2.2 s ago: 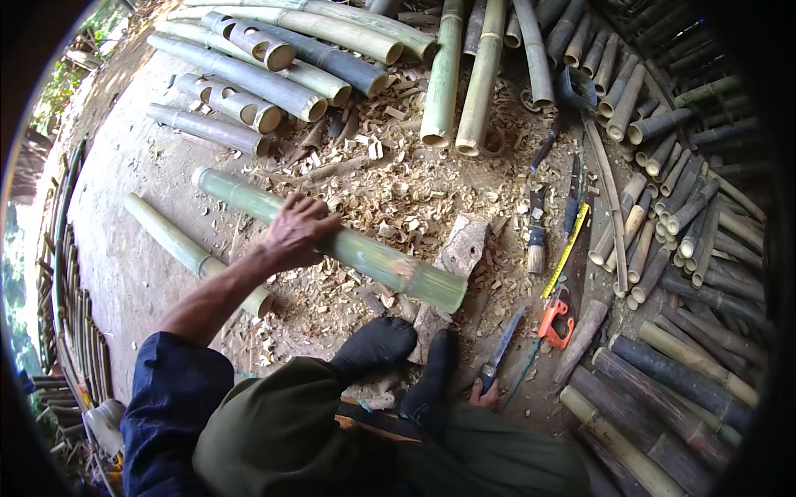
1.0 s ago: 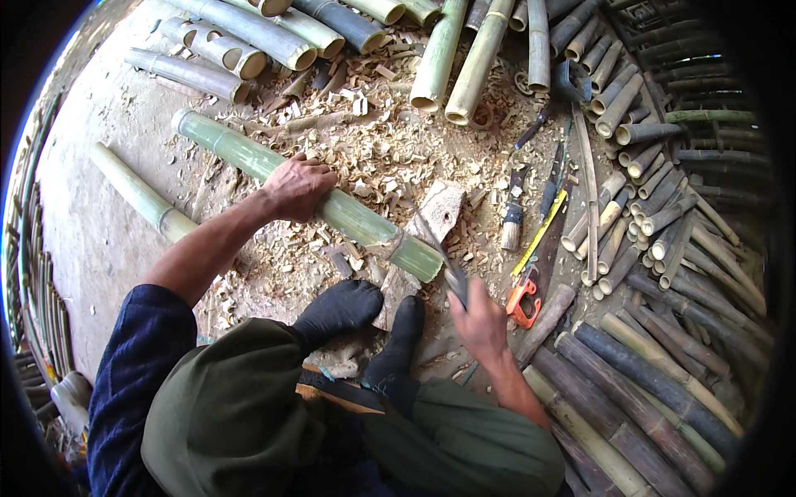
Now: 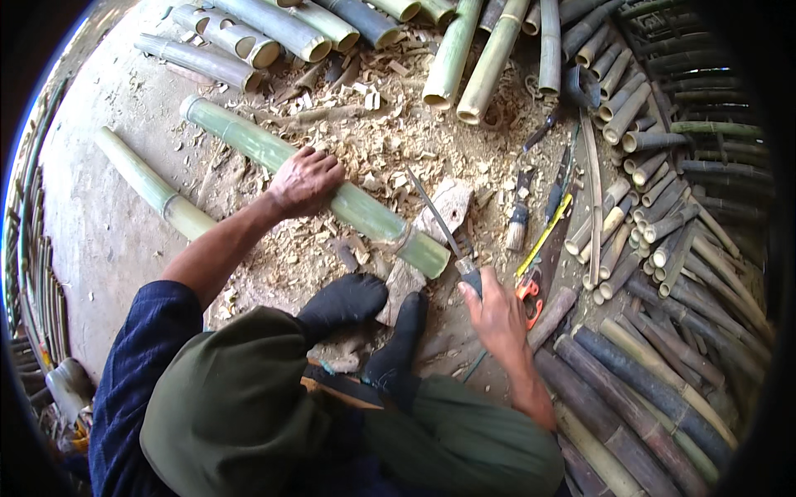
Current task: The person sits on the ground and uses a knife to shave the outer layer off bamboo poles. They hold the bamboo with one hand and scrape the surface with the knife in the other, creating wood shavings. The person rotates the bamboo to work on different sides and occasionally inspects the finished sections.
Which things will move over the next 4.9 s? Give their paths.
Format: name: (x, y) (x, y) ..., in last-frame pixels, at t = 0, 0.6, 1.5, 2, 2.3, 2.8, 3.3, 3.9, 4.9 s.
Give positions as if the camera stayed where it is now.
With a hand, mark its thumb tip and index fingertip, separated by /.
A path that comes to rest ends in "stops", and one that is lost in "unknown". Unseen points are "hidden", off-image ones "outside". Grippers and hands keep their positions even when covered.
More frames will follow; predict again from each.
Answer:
large knife with dark handle: (451, 241) (465, 261) (455, 256) (451, 249) (450, 251) (456, 253) (452, 248) (458, 243) (459, 256)
left hand: (337, 188)/(334, 179) (332, 190)/(336, 172) (335, 198)/(343, 183) (338, 191)/(341, 177) (337, 191)/(339, 181) (339, 194)/(348, 172) (336, 196)/(340, 186) (334, 199)/(339, 183) (345, 205)/(350, 186)

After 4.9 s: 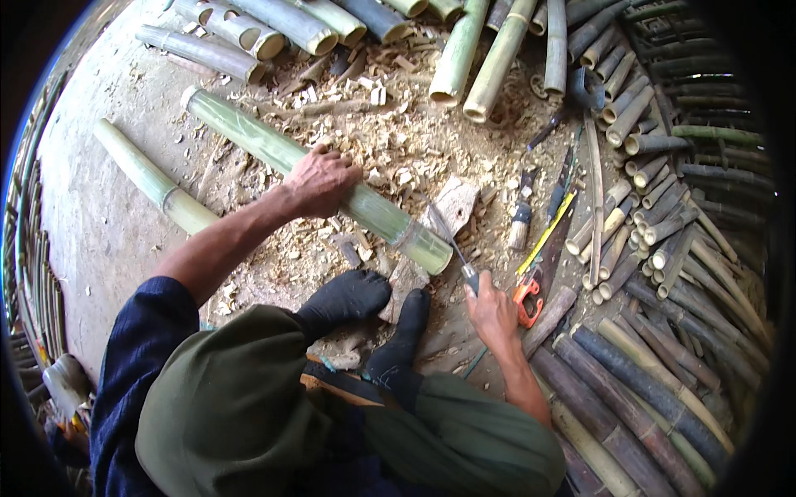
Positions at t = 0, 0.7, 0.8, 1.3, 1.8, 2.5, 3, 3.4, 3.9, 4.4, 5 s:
large knife with dark handle: (456, 250) (463, 244) (451, 245) (452, 242) (455, 227) (455, 251) (455, 241) (453, 241) (459, 228) (474, 232) (504, 240)
left hand: (342, 200)/(347, 181) (334, 197)/(340, 176) (344, 198)/(348, 177) (343, 193)/(346, 175) (327, 201)/(340, 176) (346, 193)/(351, 174) (329, 207)/(349, 179) (342, 200)/(346, 185) (339, 200)/(340, 183) (339, 195)/(341, 182) (273, 156)/(267, 165)
right hand: (468, 291)/(481, 287) (458, 286)/(473, 279) (461, 287)/(476, 286) (466, 286)/(483, 280) (463, 278)/(480, 277) (466, 285)/(481, 284) (466, 285)/(483, 281) (466, 287)/(481, 285) (465, 287)/(482, 283) (467, 290)/(484, 286) (488, 291)/(501, 259)

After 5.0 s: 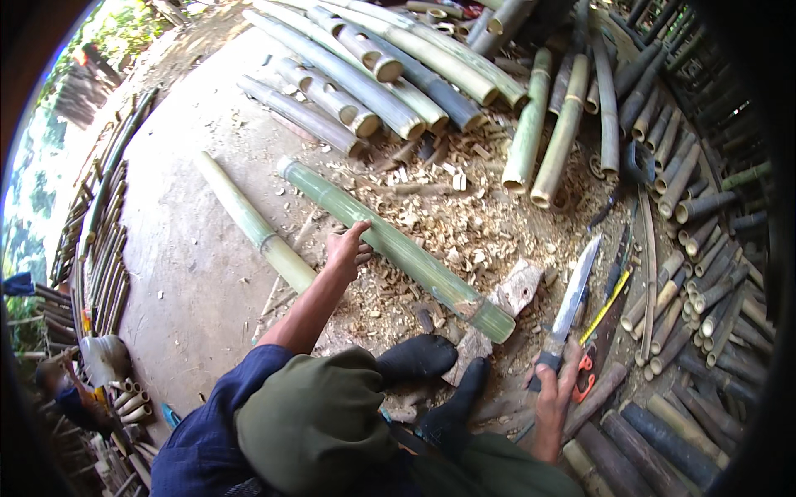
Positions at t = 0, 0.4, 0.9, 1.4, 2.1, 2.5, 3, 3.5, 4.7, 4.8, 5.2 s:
thick green bamboo pole: (396, 248) (412, 145) (408, 245) (405, 256) (404, 257) (406, 256) (400, 257) (404, 259) (401, 260) (410, 259) (400, 260)
large knife with dark handle: (563, 318) (574, 352) (564, 351) (524, 318) (511, 316) (519, 318) (516, 308) (526, 329) (535, 327) (524, 331) (520, 320)
left hand: (371, 225)/(363, 232) (412, 97)/(413, 96) (410, 263)/(433, 252) (410, 271)/(424, 263) (407, 274)/(424, 264) (414, 272)/(428, 264) (411, 272)/(423, 264) (424, 271)/(432, 258) (418, 268)/(427, 254) (428, 268)/(438, 252) (407, 273)/(419, 259)
right hand: (545, 363)/(560, 335) (556, 364)/(552, 357) (547, 371)/(542, 372) (517, 357)/(535, 347) (513, 354)/(530, 349) (522, 360)/(536, 356) (515, 353)/(533, 343) (521, 357)/(533, 351) (521, 349)/(538, 341) (530, 359)/(541, 353) (523, 361)/(541, 340)

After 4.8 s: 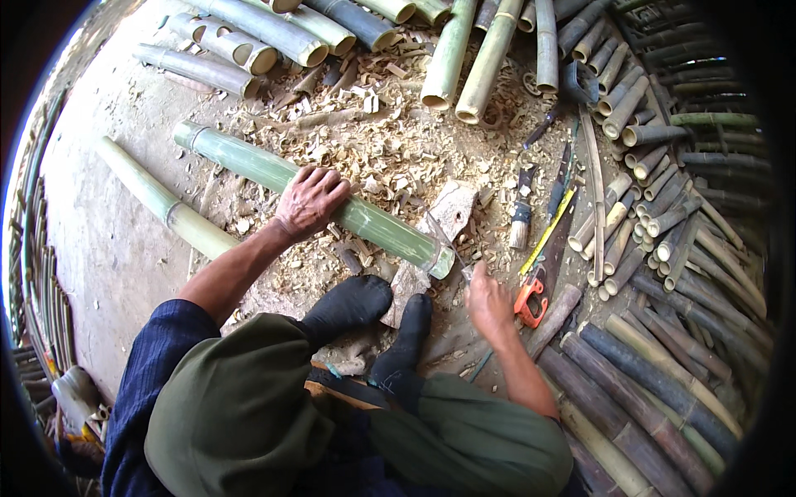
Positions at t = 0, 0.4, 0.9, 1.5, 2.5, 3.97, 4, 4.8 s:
large knife with dark handle: (456, 255) (448, 246) (445, 249) (444, 231) (447, 253) (446, 238) stops
left hand: (337, 203)/(345, 184) (316, 213)/(327, 195) (319, 209)/(325, 200) (329, 207)/(327, 195) (333, 210)/(332, 191) (327, 205)/(328, 195) stops
right hand: (469, 284)/(480, 277) (460, 291)/(477, 266) (450, 283)/(464, 265) (454, 280)/(471, 268) (453, 284)/(469, 271) (453, 286)/(472, 275) (453, 283)/(473, 270) (460, 284)/(476, 277)

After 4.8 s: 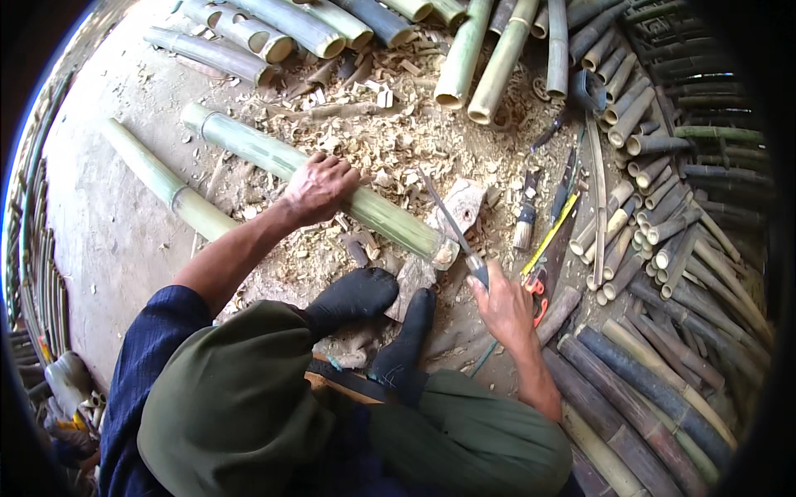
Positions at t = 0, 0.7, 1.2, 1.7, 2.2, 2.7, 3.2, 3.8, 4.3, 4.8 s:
large knife with dark handle: (458, 235) (470, 244) (474, 250) (460, 240) (460, 226) (467, 213) (480, 230) (461, 237) (463, 232) (466, 211)
left hand: (345, 198)/(343, 183) (349, 191)/(355, 171) (344, 201)/(350, 191) (351, 202)/(351, 187) (344, 197)/(345, 184) (346, 198)/(349, 182) (335, 212)/(344, 190) (348, 197)/(351, 183) stops
right hand: (474, 281)/(489, 276) (470, 279)/(486, 269) (482, 288)/(495, 285) (474, 275)/(490, 272) (473, 269)/(491, 267) (474, 269)/(494, 251) (480, 278)/(497, 268) (477, 278)/(494, 274) (476, 273)/(497, 271) (476, 270)/(496, 263)

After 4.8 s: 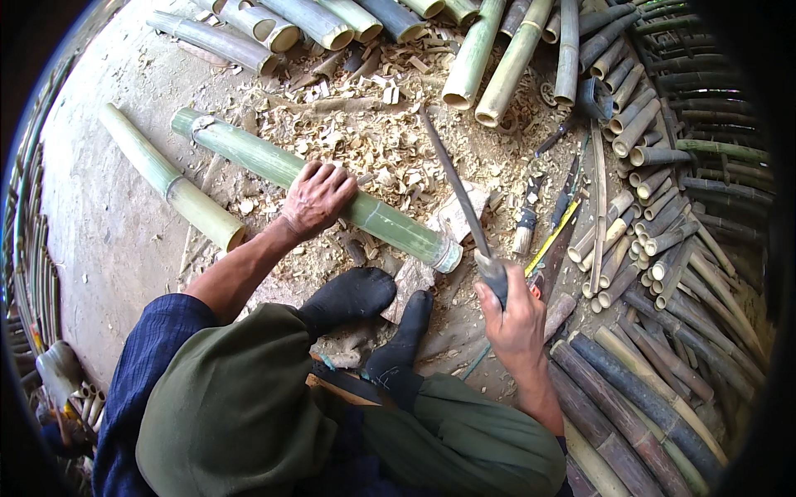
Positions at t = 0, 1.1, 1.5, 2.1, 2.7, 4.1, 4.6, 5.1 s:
thick green bamboo pole: (317, 189) (324, 187) (319, 188) (350, 212) (346, 213) stops
large knife with dark handle: (471, 220) (467, 249) (521, 277) (505, 291) (506, 286) (402, 279) (482, 275) (523, 296)
left hand: (344, 199)/(350, 182) (349, 200)/(354, 182) (285, 190)/(304, 160) (313, 215)/(328, 187) (316, 212)/(321, 186) stops
right hand: (479, 282)/(499, 275) (479, 293)/(494, 288) (510, 304)/(494, 291) (478, 303)/(467, 305) (496, 305)/(483, 309) (423, 304)/(423, 307) (471, 296)/(462, 297) (511, 304)/(500, 302)

